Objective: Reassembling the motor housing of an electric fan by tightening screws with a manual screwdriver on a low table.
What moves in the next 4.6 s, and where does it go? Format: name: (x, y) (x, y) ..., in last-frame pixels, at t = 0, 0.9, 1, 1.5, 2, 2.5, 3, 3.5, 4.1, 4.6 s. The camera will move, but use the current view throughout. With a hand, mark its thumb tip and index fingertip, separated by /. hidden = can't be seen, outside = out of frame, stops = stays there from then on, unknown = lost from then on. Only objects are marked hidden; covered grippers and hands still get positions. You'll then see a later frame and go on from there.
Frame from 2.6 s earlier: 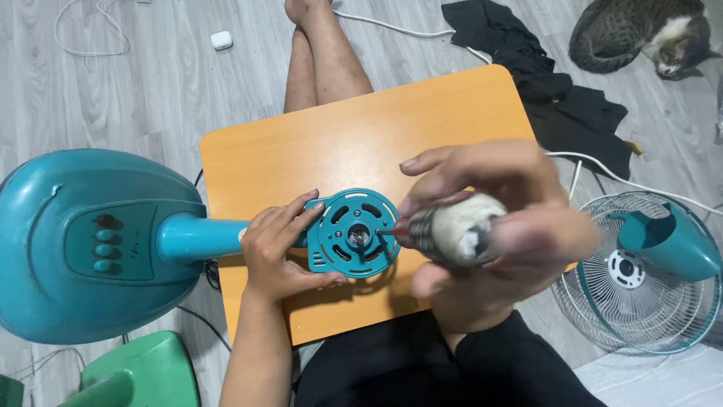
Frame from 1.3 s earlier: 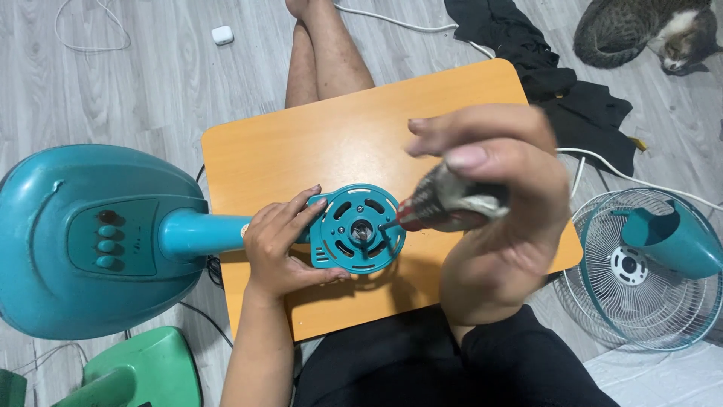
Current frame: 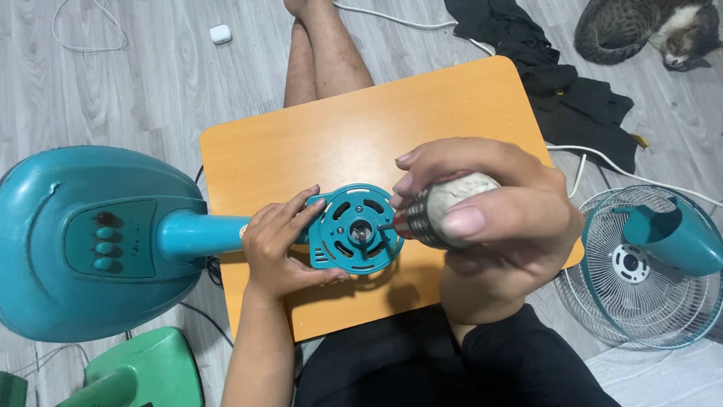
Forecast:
screwdriver with stars-and-stripes handle: (438, 215) (450, 183) (453, 196) (467, 199) (436, 198) (453, 213) (683, 209) (620, 208) (663, 247) (522, 223)
small metal screw: hidden hidden hidden hidden hidden hidden hidden hidden (463, 233) (329, 245)
left hand: (355, 269)/(324, 201) (356, 271)/(325, 203) (355, 270)/(325, 203) (355, 270)/(325, 202) (354, 269)/(324, 202) (354, 269)/(324, 201) (358, 269)/(325, 202) (355, 270)/(324, 201) (341, 272)/(320, 211) (335, 273)/(317, 229)
right hand: (440, 258)/(450, 224) (405, 222)/(473, 149) (437, 246)/(478, 166) (439, 243)/(502, 177) (369, 220)/(428, 182) (435, 261)/(477, 192) outside (682, 207)/(709, 184) outside (623, 248)/(630, 191)

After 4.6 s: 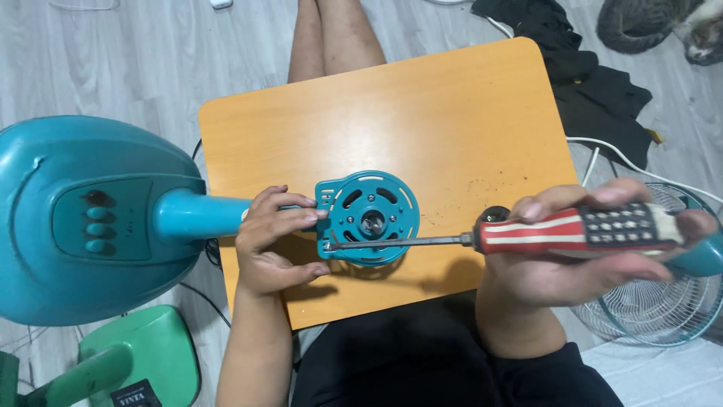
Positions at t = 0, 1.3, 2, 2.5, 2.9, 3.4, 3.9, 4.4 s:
screwdriver with stars-and-stripes handle: (542, 235) (432, 223) (430, 223) (436, 232) (436, 263) (448, 267) (567, 281) (539, 311)
small metal screw: (331, 245) (239, 215) (243, 214) (251, 217) (255, 219) (265, 232) (363, 262) (368, 251)
left hand: (335, 271)/(318, 224) (238, 219)/(225, 209) (250, 218)/(235, 212) (256, 220)/(241, 214) (265, 219)/(248, 217) (274, 235)/(264, 231) (363, 264)/(339, 200) (365, 265)/(340, 202)
right hand: (655, 273)/(670, 212) (504, 253)/(536, 224) (502, 250)/(533, 226) (505, 266)/(540, 241) (490, 314)/(545, 289) (473, 311)/(564, 280) (658, 338)/(626, 258) (556, 395)/(547, 284)

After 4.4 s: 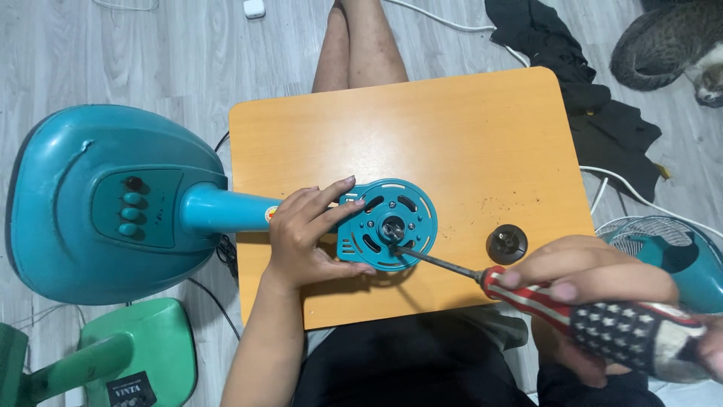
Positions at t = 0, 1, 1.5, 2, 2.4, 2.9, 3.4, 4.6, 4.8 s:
screwdriver with stars-and-stripes handle: (559, 311) (465, 277) (492, 262) (483, 250) (488, 244) (495, 255) (503, 255) (520, 249) (518, 253)
small metal screw: (394, 248) (403, 256) (412, 263) (411, 265) (404, 264) (408, 262) (410, 256) (424, 258) (430, 262)
right hand: (573, 391)/(567, 286) (452, 333)/(491, 287) (468, 333)/(500, 258) (482, 341)/(487, 251) (498, 311)/(523, 234) (523, 291)/(553, 251) (494, 300)/(554, 252) (554, 294)/(546, 236) (521, 302)/(576, 259)

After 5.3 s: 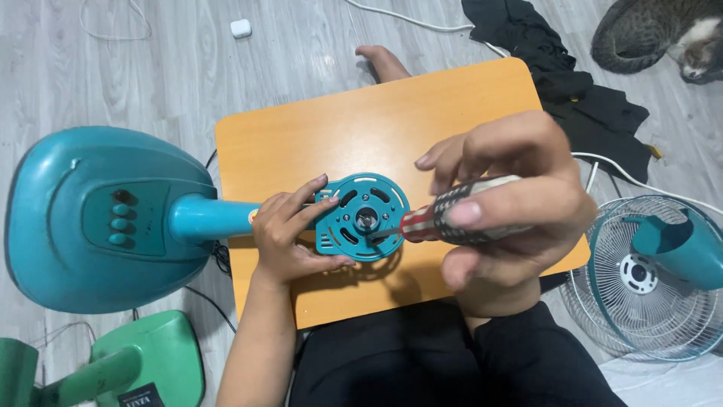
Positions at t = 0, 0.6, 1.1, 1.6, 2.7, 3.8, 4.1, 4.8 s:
screwdriver with stars-and-stripes handle: (450, 217) (445, 211) (441, 212) (403, 243) (409, 240) (405, 235) (433, 247) (427, 242)
right hand: (441, 279)/(460, 209) (464, 251)/(459, 176) (448, 232)/(454, 212) (369, 313)/(395, 264) (365, 304)/(402, 259) (423, 299)/(413, 261) (368, 244)/(423, 248) (376, 256)/(423, 267)

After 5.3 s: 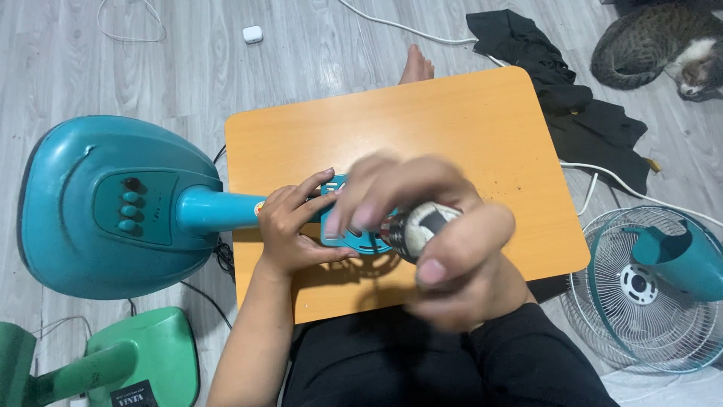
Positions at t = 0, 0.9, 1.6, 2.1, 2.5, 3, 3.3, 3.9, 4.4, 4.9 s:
screwdriver with stars-and-stripes handle: (418, 232) (434, 247) (569, 251) (510, 176) (506, 183) (498, 212) (491, 207) (446, 216) (434, 210) (437, 172)
right hand: (393, 274)/(434, 271) (449, 309)/(397, 226) (716, 317)/(593, 237) (617, 182)/(503, 146) (614, 188)/(500, 158) (593, 233)/(499, 208) (586, 226)/(495, 211) (496, 238)/(429, 185) (405, 244)/(428, 173) (417, 197)/(442, 146)

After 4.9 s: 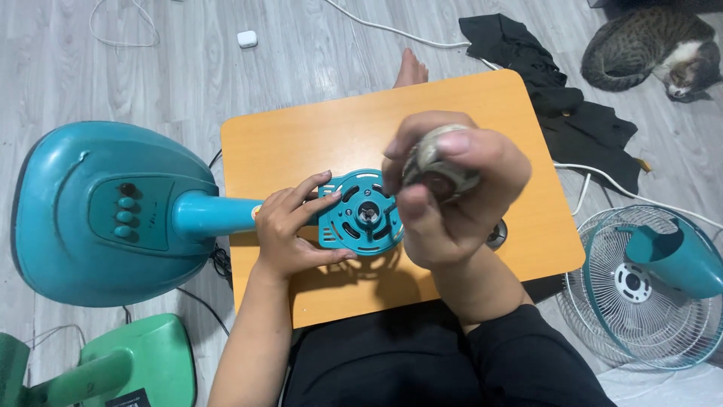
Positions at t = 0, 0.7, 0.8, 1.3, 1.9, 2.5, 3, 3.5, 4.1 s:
screwdriver with stars-and-stripes handle: (436, 170) (405, 158) (407, 156) (425, 152) (403, 165) (406, 159) (407, 157) stops
right hand: (416, 194)/(441, 144) (372, 182)/(398, 144) (372, 182)/(402, 143) (393, 187)/(436, 126) (365, 202)/(402, 140) (365, 197)/(407, 131) (366, 192)/(409, 128) (365, 185)/(406, 128) (362, 180)/(411, 124)

